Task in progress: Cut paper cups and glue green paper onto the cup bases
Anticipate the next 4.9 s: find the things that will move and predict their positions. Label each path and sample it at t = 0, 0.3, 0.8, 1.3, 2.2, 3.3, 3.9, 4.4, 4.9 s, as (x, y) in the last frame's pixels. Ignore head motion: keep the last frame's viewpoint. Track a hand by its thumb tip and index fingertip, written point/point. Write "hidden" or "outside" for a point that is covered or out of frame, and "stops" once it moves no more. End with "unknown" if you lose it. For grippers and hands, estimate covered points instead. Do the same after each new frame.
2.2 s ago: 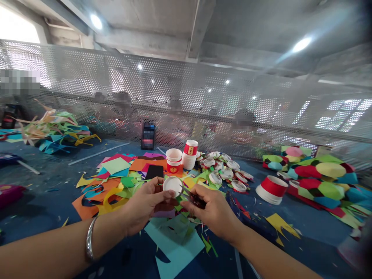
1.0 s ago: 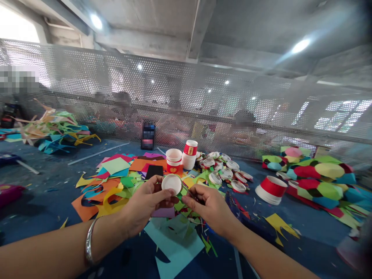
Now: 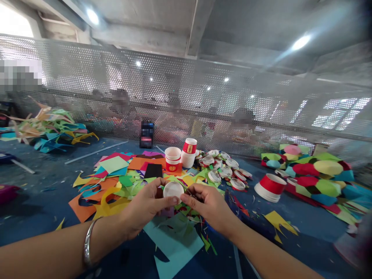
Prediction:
white cup base with green paper: (173, 191) (178, 191) (177, 198) (167, 184) (172, 196) (170, 188) (171, 195) (174, 195) (171, 219)
black thread snips: (194, 195) (196, 191) (198, 191) (195, 191) (195, 196) (192, 191) (193, 195) (194, 193) (191, 206)
left hand: (182, 197)/(175, 190) (174, 188)/(172, 183) (181, 205)/(179, 194) (174, 186)/(170, 180) (183, 200)/(176, 189) (177, 190)/(172, 183) (179, 196)/(175, 189) (178, 191)/(174, 185) (162, 170)/(158, 169)
right hand: (181, 198)/(188, 203) (185, 191)/(190, 199) (186, 189)/(193, 198) (187, 189)/(191, 200) (184, 196)/(192, 209) (182, 194)/(188, 201) (182, 198)/(183, 201) (182, 195)/(182, 197) (178, 213)/(182, 218)

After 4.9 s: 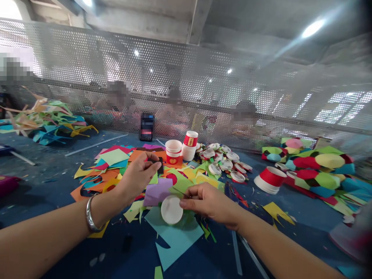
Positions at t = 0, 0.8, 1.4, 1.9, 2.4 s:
white cup base with green paper: (172, 209) (174, 189) (172, 185) (164, 175) (166, 176)
black thread snips: (192, 197) (192, 190) (193, 190) (191, 252) (187, 264)
left hand: (163, 162)/(158, 161) (169, 170)/(169, 185) (173, 181)/(171, 174) (167, 174)/(165, 169) (170, 179)/(170, 169)
right hand: (179, 204)/(183, 208) (181, 194)/(187, 198) (183, 198)/(190, 199) (189, 277)/(191, 250) (218, 262)/(209, 244)

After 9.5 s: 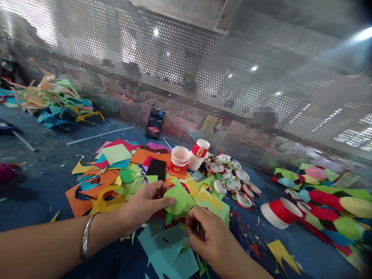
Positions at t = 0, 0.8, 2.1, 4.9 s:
white cup base with green paper: (176, 200) (178, 221) (178, 224) (180, 218)
left hand: (178, 200)/(173, 197) (180, 221)/(177, 216) (182, 223)/(180, 217) (182, 220)/(174, 212)
right hand: (191, 231)/(189, 232) (194, 219)/(194, 222) (190, 221)/(193, 224) unknown

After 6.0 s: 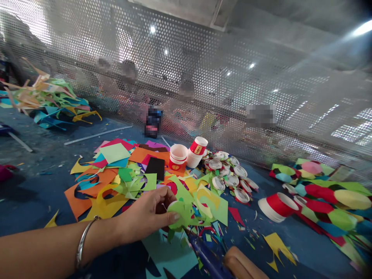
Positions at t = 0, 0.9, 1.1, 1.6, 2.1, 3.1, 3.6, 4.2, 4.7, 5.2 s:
white cup base with green paper: (178, 215) (176, 200) (176, 201) (175, 199) (175, 199) (175, 199) (175, 200) (177, 203) (177, 204) (174, 200)
blue hot glue gun: hidden (250, 250) (246, 243) (228, 239) stops
left hand: (182, 217)/(173, 209) (179, 199)/(174, 195) (179, 200)/(173, 196) (177, 198)/(172, 193) (176, 198)/(171, 193) (176, 198)/(171, 193) (177, 199)/(170, 194) (180, 202)/(178, 200) (177, 197)/(181, 202) (174, 195)/(171, 195)

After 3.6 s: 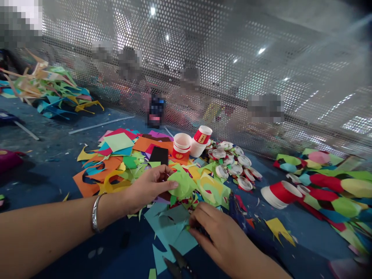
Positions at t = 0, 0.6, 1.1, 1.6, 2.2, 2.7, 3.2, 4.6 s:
left hand: (181, 183)/(175, 180) (185, 186)/(182, 185) (181, 182)/(186, 187) (178, 180)/(175, 181) (180, 181)/(177, 183) stops
right hand: (194, 229)/(192, 231) (199, 209)/(201, 217) (196, 203)/(195, 212) (193, 228)/(192, 232) (206, 213)/(203, 216) (203, 211)/(199, 211) (196, 230)/(194, 232) (198, 212)/(195, 215)

